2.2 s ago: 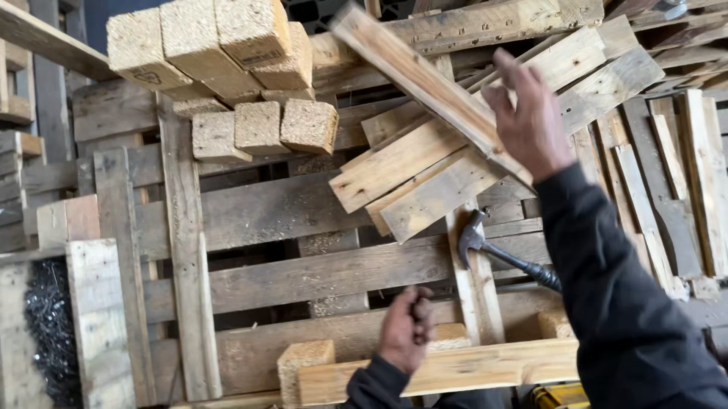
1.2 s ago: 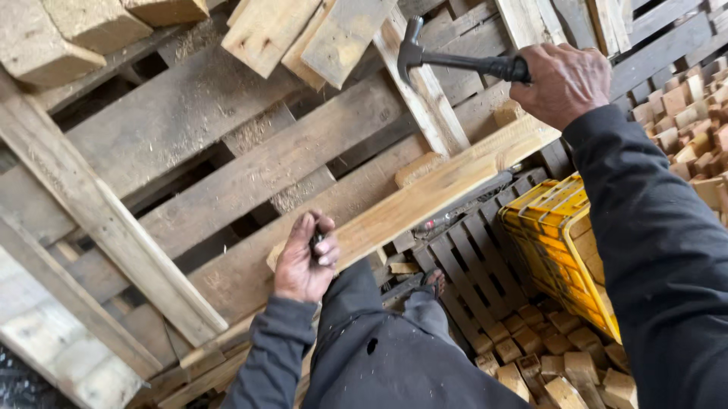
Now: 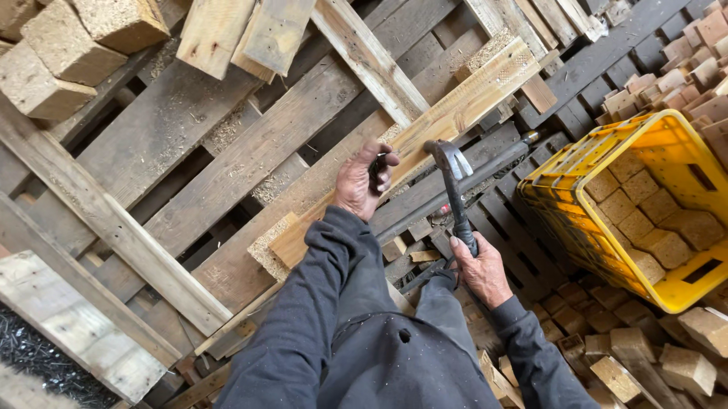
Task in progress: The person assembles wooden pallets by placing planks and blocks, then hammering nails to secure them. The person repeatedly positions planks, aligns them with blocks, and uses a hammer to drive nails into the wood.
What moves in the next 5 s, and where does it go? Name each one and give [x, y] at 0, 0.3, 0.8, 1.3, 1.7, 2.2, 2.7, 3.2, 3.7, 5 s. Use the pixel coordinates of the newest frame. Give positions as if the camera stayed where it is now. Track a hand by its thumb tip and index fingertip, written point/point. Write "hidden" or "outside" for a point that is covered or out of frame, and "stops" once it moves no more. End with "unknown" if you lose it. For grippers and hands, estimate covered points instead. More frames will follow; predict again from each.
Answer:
black-handled claw hammer: [455, 201] [458, 199] [480, 207] [487, 214] [470, 234] [514, 225] [473, 224] [467, 211] [461, 204] [647, 261]
handful of dark nails: [377, 170] [387, 143] [394, 156] [403, 197] [410, 232] hidden hidden hidden hidden hidden
left hand: [376, 146]/[385, 151] [410, 144]/[407, 140] [417, 161]/[416, 151] [357, 142]/[368, 144] [401, 197]/[409, 206] [378, 212]/[336, 173] [393, 197]/[354, 163] [400, 188]/[365, 156] [400, 194]/[360, 152] [346, 140]/[336, 137]
right hand: [452, 239]/[455, 245] [453, 244]/[456, 251] [467, 262]/[461, 263] [471, 264]/[465, 268] [459, 276]/[453, 287] [502, 261]/[490, 273] [468, 264]/[464, 275] [464, 252]/[464, 266] [459, 242]/[460, 255] [592, 277]/[551, 253]

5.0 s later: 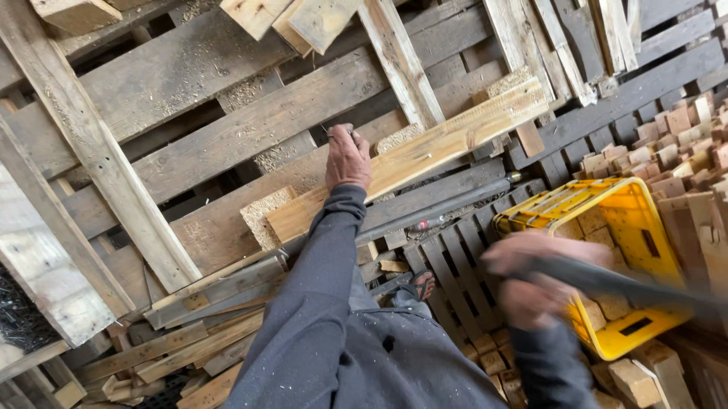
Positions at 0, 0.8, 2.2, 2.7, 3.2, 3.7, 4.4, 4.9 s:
black-handled claw hammer: [614, 284] [673, 241] [438, 205] [439, 214] [460, 212] [598, 272] [448, 208] [434, 208]
handful of dark nails: hidden hidden [381, 177] [378, 167] [388, 156] [371, 146] hidden hidden
left hand: [358, 134]/[349, 129] [366, 132]/[362, 123] [387, 149]/[383, 158] [388, 152]/[392, 153] [406, 160]/[405, 153] [382, 138]/[384, 138] [354, 121]/[358, 122] [354, 123]/[351, 111]
right hand: [564, 294]/[531, 269] [626, 247]/[593, 244] [436, 245]/[436, 254] [432, 258]/[430, 269] [445, 261]/[441, 267] [565, 308]/[522, 257] [433, 234]/[436, 250] [431, 237]/[433, 249]

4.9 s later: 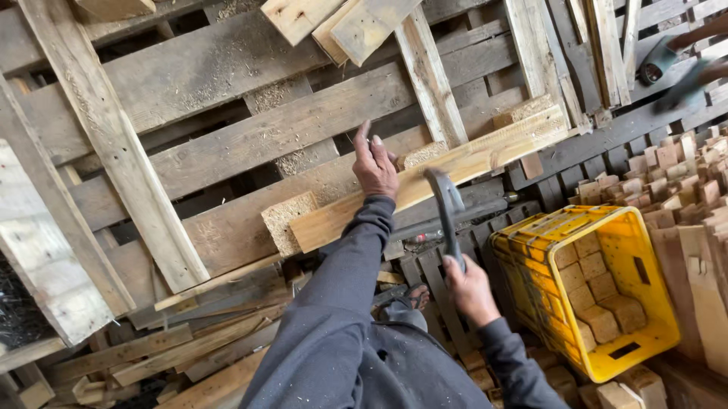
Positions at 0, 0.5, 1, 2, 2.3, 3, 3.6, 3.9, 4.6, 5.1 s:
black-handled claw hammer: [448, 225] [437, 222] [415, 217] [407, 224] [407, 221] [339, 229] [357, 209] [405, 234] stops
chipboard block: [287, 220] [299, 204] [292, 203] [303, 195] stops
left hand: [376, 136]/[373, 124] [283, 186]/[292, 187] [271, 198]/[274, 181] [322, 237]/[296, 186] [322, 238]/[301, 190] [319, 223]/[308, 221] [297, 215]/[287, 211] [284, 224]/[289, 230] [300, 215]/[294, 177] [301, 217]/[297, 183]
right hand: [445, 253]/[445, 265] [435, 260]/[436, 273] [420, 255]/[424, 266] [412, 257]/[419, 266] [414, 255]/[422, 266] [368, 256]/[385, 246] [391, 233]/[414, 236] [422, 278]/[426, 277] [445, 232]/[444, 201] [445, 240]/[448, 211]

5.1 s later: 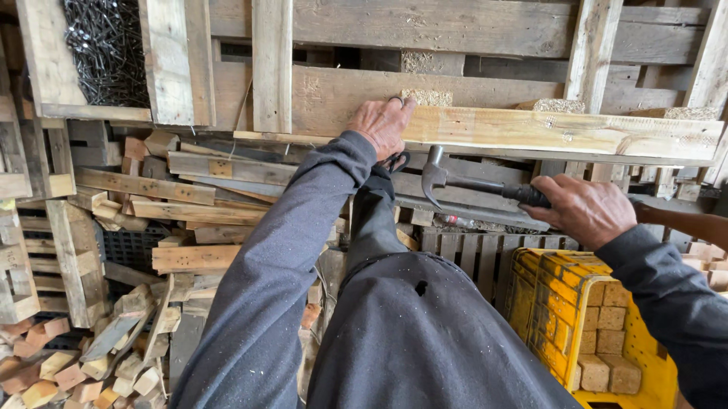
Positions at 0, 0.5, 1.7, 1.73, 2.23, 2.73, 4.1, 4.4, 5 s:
black-handled claw hammer: [483, 186] [476, 196] [465, 197] [466, 197] [473, 184] [500, 172] [475, 179] [506, 180] [471, 173]
handful of dark nails: hidden hidden [417, 115] [418, 113] [418, 121] [423, 115] hidden hidden [384, 137]
left hand: [395, 131]/[408, 97] [361, 114]/[362, 106] [429, 112]/[429, 114] [431, 114]/[431, 113] [441, 127]/[441, 121] [442, 122]/[444, 113] [385, 65]/[384, 57] [367, 86]/[372, 89] [379, 123]/[389, 121]
right hand: [527, 210]/[542, 186] [485, 237]/[492, 236] [459, 233]/[456, 241] [459, 233]/[456, 241] [468, 230]/[465, 238] [492, 222]/[486, 227] [481, 209]/[487, 214] [487, 217]/[487, 219] [460, 215]/[464, 221]

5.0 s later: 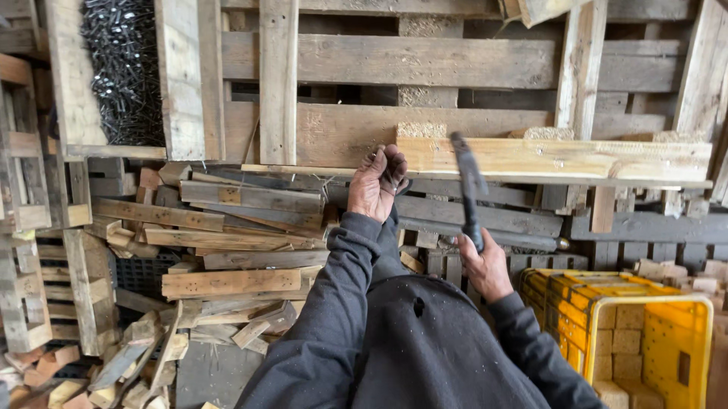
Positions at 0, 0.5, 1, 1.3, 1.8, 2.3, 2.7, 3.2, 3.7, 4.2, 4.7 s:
black-handled claw hammer: [470, 199] [467, 218] [458, 217] [460, 216] [460, 209] [461, 204] [470, 207] [468, 210] [461, 201] [434, 73] [447, 87]
long pale yellow plank: [554, 158] [554, 158] [554, 158] [554, 158] [554, 158] [554, 158] [554, 158] [554, 158] [554, 158] [554, 158] [555, 189]
chipboard block: [421, 132] [421, 132] [421, 132] [421, 132] [421, 132] [421, 132] [421, 132] [421, 132] [421, 132] [421, 132] [418, 151]
chipboard block: [544, 134] [544, 134] [544, 134] [544, 134] [544, 134] [544, 134] [544, 134] [544, 134] [544, 134] [544, 134] [546, 160]
chipboard block: [673, 136] [673, 136] [673, 136] [673, 136] [673, 136] [673, 136] [673, 136] [673, 136] [673, 136] [673, 136] [692, 155]
handful of dark nails: [384, 167] [403, 168] [396, 166] [383, 172] [397, 157] [398, 155] hidden hidden hidden hidden hidden
left hand: [379, 154]/[388, 152] [397, 154]/[410, 153] [385, 151]/[389, 161] [378, 147]/[383, 159] [410, 157]/[411, 156] [415, 155]/[417, 150] [373, 124]/[379, 127] [379, 121]/[384, 129] [345, 137]/[355, 137] [381, 164]/[387, 171] [505, 185]/[479, 178]
right hand: [460, 240]/[465, 245] [459, 254]/[457, 256] [455, 258]/[451, 267] [454, 254]/[453, 257] [460, 247]/[457, 255] [463, 248]/[466, 261] [468, 236]/[470, 240] [462, 229]/[470, 237] [468, 228]/[477, 237] [450, 115]/[470, 117] [527, 201]/[534, 198]

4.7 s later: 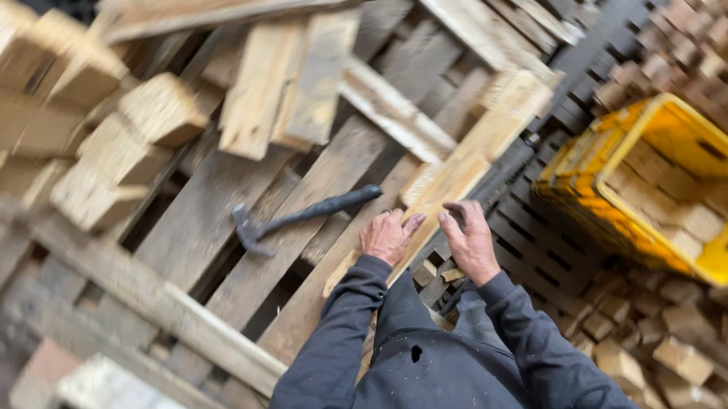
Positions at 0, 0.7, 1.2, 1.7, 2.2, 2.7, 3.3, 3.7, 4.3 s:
long pale yellow plank: [449, 187] [577, 298] outside hidden hidden hidden hidden hidden hidden
chipboard block: [420, 185] [557, 273] outside hidden hidden hidden hidden hidden hidden
chipboard block: [498, 89] [710, 247] hidden hidden hidden hidden hidden hidden hidden
chipboard block: [93, 199] [93, 199] [93, 199] [93, 199] [93, 199] [116, 188] [321, 281] [355, 260] [353, 268]
chipboard block: [123, 153] [123, 153] [123, 153] [123, 153] [123, 153] [148, 148] [361, 241] [389, 231] [379, 240]
chipboard block: [163, 110] [163, 110] [163, 110] [163, 110] [163, 110] [175, 117] [401, 214] [417, 198] [489, 118]
left hand: [419, 214]/[399, 225] [518, 294]/[494, 292] outside/[699, 369] [542, 252]/[543, 270] [175, 216]/[162, 233] [113, 194]/[136, 194] [333, 299]/[322, 292] [366, 283]/[331, 288] [433, 209]/[407, 194]
right hand: [443, 216]/[445, 204] [530, 314]/[514, 299] outside [564, 262]/[548, 251] [288, 162]/[281, 154] [218, 129]/[168, 79] [437, 233]/[399, 185] [454, 214]/[422, 182] [522, 137]/[487, 83]

